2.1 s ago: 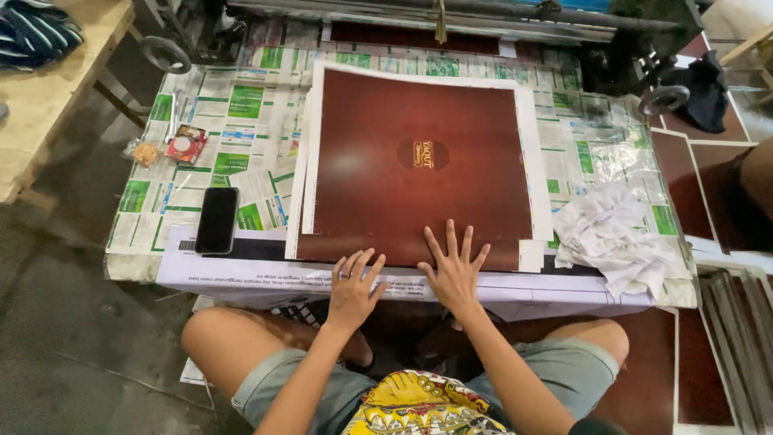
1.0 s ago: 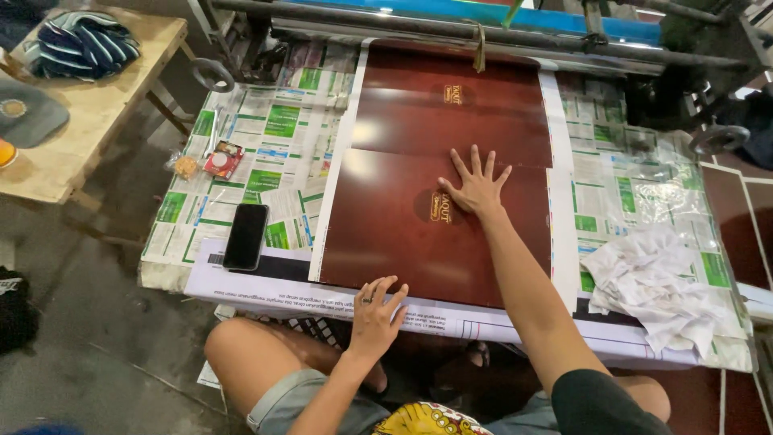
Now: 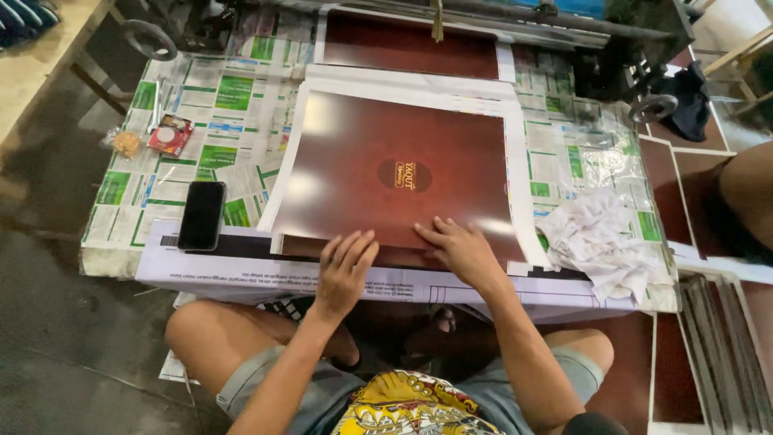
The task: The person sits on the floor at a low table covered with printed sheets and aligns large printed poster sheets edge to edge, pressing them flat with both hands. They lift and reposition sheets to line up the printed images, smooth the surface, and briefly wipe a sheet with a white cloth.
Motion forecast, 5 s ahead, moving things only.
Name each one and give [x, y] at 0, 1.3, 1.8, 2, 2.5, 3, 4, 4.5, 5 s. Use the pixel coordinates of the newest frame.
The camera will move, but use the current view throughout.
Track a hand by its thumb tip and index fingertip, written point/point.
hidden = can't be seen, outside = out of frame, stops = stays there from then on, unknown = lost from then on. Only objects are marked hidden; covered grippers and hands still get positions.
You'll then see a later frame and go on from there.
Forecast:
maroon printed sheet: [402, 175] [403, 83] [398, 59] [407, 56] [407, 56] hidden hidden hidden hidden
maroon printed sheet: [399, 256] [399, 256] [399, 256] [399, 256] [411, 186] [414, 169] [411, 89] [406, 65] [424, 70]
left hand: [368, 259]/[373, 244] [376, 285]/[373, 262] [372, 281]/[370, 259] [373, 279]/[371, 258] [372, 276]/[377, 248] [380, 300]/[378, 267] [381, 292]/[375, 266] [376, 289]/[372, 264] [367, 271]/[371, 257]
right hand: [432, 255]/[421, 223] [401, 168]/[417, 137] [399, 138]/[415, 108] [397, 141]/[415, 111] [428, 287]/[428, 237] [448, 251]/[440, 234] [410, 180]/[421, 145] [409, 154]/[421, 123] [414, 292]/[414, 247]

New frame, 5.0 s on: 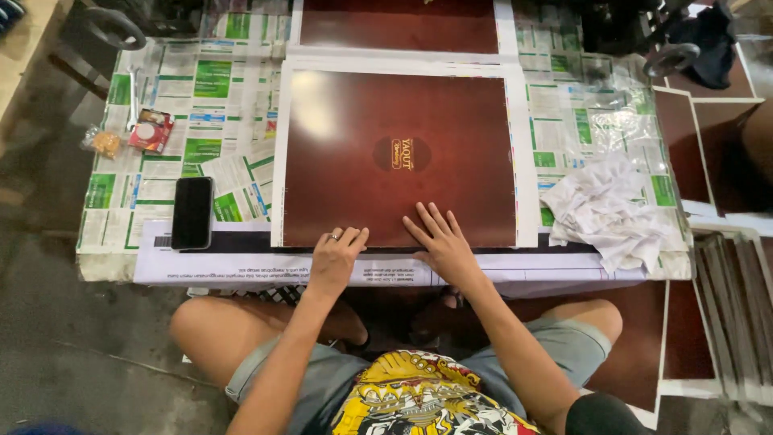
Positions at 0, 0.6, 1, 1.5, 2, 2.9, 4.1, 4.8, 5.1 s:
white cloth: [606, 215] [580, 146] [292, 141] [303, 143] [606, 205] [628, 218] stops
maroon printed sheet: [401, 155] [401, 155] [401, 155] [401, 155] [401, 155] [399, 114] [390, 27] [398, 23] [398, 23]
maroon printed sheet: hidden hidden hidden hidden hidden [401, 220] [401, 220] [402, 149] [404, 129]
left hand: [361, 245]/[364, 229] [363, 249]/[361, 222] [355, 249]/[354, 230] [366, 253]/[362, 226] [373, 242]/[369, 214] [392, 258]/[379, 228] [382, 256]/[378, 231] [374, 234]/[372, 221] [389, 266]/[380, 234]
right hand: [411, 262]/[408, 216] [557, 137]/[572, 130] [280, 188]/[268, 160] [292, 187]/[287, 160] [549, 201]/[563, 184] [408, 217]/[417, 180] [392, 115]/[409, 80] [442, 229]/[421, 213] [448, 220]/[427, 196]

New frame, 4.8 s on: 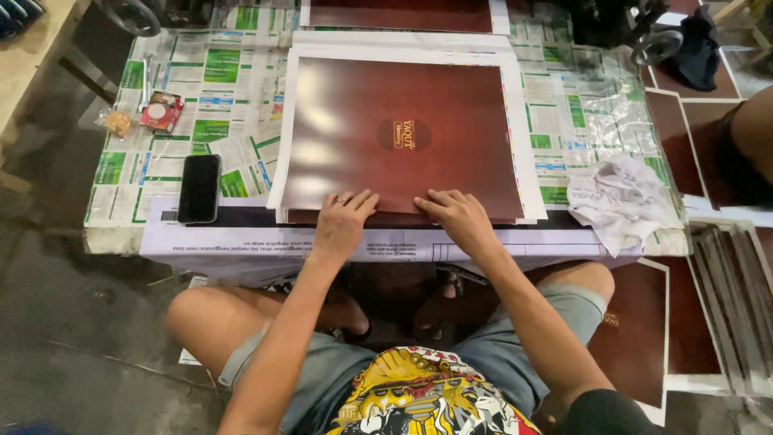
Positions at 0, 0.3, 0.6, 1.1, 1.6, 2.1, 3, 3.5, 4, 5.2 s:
maroon printed sheet: [402, 134] [404, 114] [409, 105] [401, 52] [395, 29] [391, 6] outside hidden hidden hidden
maroon printed sheet: hidden [389, 145] [389, 145] [389, 145] [389, 145] [389, 145] [411, 122] [398, 84] [398, 57] hidden
left hand: [372, 218]/[371, 206] [386, 249]/[378, 217] [389, 249]/[381, 217] [388, 252]/[380, 220] [385, 251]/[379, 220] [376, 241]/[378, 218] [388, 240]/[391, 223] [393, 252]/[383, 221] [388, 258]/[380, 226] [383, 235]/[379, 214]
right hand: [439, 214]/[419, 198] [445, 207]/[425, 182] [404, 221]/[413, 182] [401, 148]/[409, 115] [398, 124]/[407, 92] [392, 100]/[405, 69] [447, 192]/[436, 170] [403, 194]/[416, 155] [404, 146]/[417, 114] [407, 238]/[414, 192]

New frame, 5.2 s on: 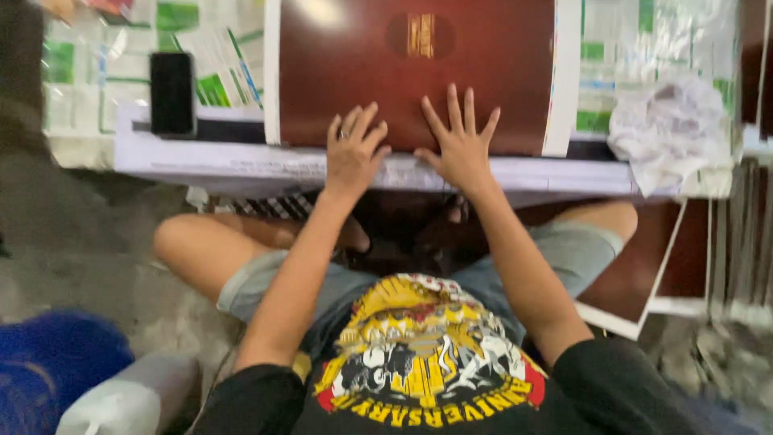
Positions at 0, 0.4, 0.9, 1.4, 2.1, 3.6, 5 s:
maroon printed sheet: [419, 42] [419, 42] [419, 42] [425, 28] outside outside hidden
maroon printed sheet: hidden hidden hidden [412, 123] [412, 123] [412, 123] outside
left hand: [387, 152]/[384, 127] [381, 141]/[380, 116] [378, 154]/[386, 114] [381, 130]/[394, 112] [403, 169]/[400, 132] [391, 151]/[389, 134] [402, 166]/[394, 135]
right hand: [415, 156]/[426, 101] [426, 147]/[420, 92] [438, 157]/[425, 103] [453, 113]/[441, 87] [494, 77]/[471, 52] [405, 97]/[424, 38] [424, 45]/outside

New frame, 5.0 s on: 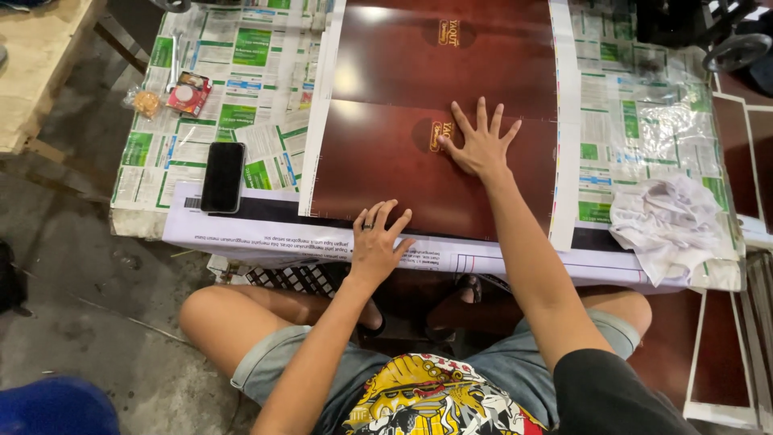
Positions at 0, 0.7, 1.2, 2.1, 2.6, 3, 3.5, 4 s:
maroon printed sheet: [448, 42] [441, 16] [448, 8] hidden hidden hidden hidden hidden
maroon printed sheet: [435, 167] [435, 167] [435, 167] [455, 95] [457, 43] [454, 20] [462, 2] [462, 2]
maroon printed sheet: hidden hidden hidden [440, 191] [440, 191] [440, 191] [440, 191] [479, 133]
left hand: [414, 241]/[408, 213] [402, 232]/[399, 205] [405, 232]/[404, 205] [428, 250]/[417, 213] [427, 252]/[418, 216] [422, 246]/[416, 216] [405, 228]/[415, 213] [415, 211]/[422, 195]
right hand: [438, 139]/[455, 103] [436, 109]/[453, 74] [425, 210]/[444, 165] [437, 211]/[454, 173] [445, 143]/[461, 106] [445, 115]/[461, 81] [439, 135]/[457, 97] [488, 211]/[456, 188]

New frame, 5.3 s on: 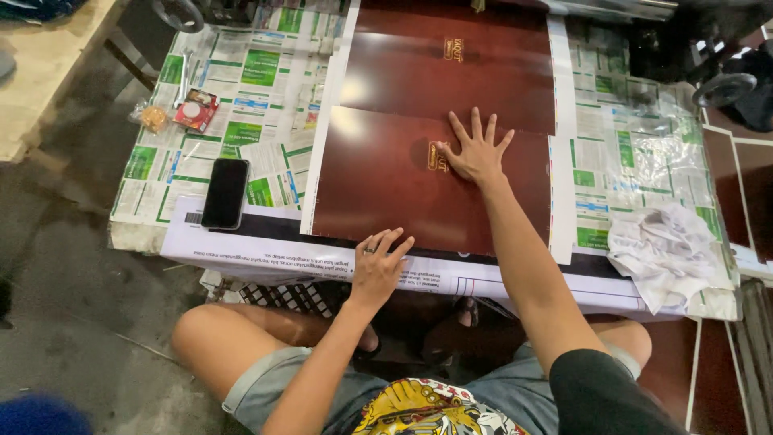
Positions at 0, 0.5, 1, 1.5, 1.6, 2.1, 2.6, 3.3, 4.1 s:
maroon printed sheet: [453, 54] [453, 33] [465, 43] hidden hidden hidden hidden hidden hidden
maroon printed sheet: [435, 175] [435, 175] [447, 160] [451, 150] [460, 136] [455, 96] [455, 58] [451, 52] [470, 50]
maroon printed sheet: hidden hidden hidden [436, 229] [436, 229] [436, 229] [436, 229] [436, 229] [481, 159]
left hand: [405, 261]/[411, 239] [396, 242]/[403, 233] [406, 243]/[409, 225] [415, 258]/[421, 231] [406, 263]/[408, 231] [397, 252]/[402, 228] [396, 253]/[400, 230] [396, 257]/[398, 234] [419, 265]/[416, 235]
right hand: [436, 145]/[452, 113] [434, 133]/[454, 101] [452, 255]/[441, 218] [478, 202]/[467, 183] [489, 208]/[479, 190] [433, 201]/[450, 164] [435, 149]/[452, 116] [440, 135]/[466, 104] [488, 208]/[472, 193]

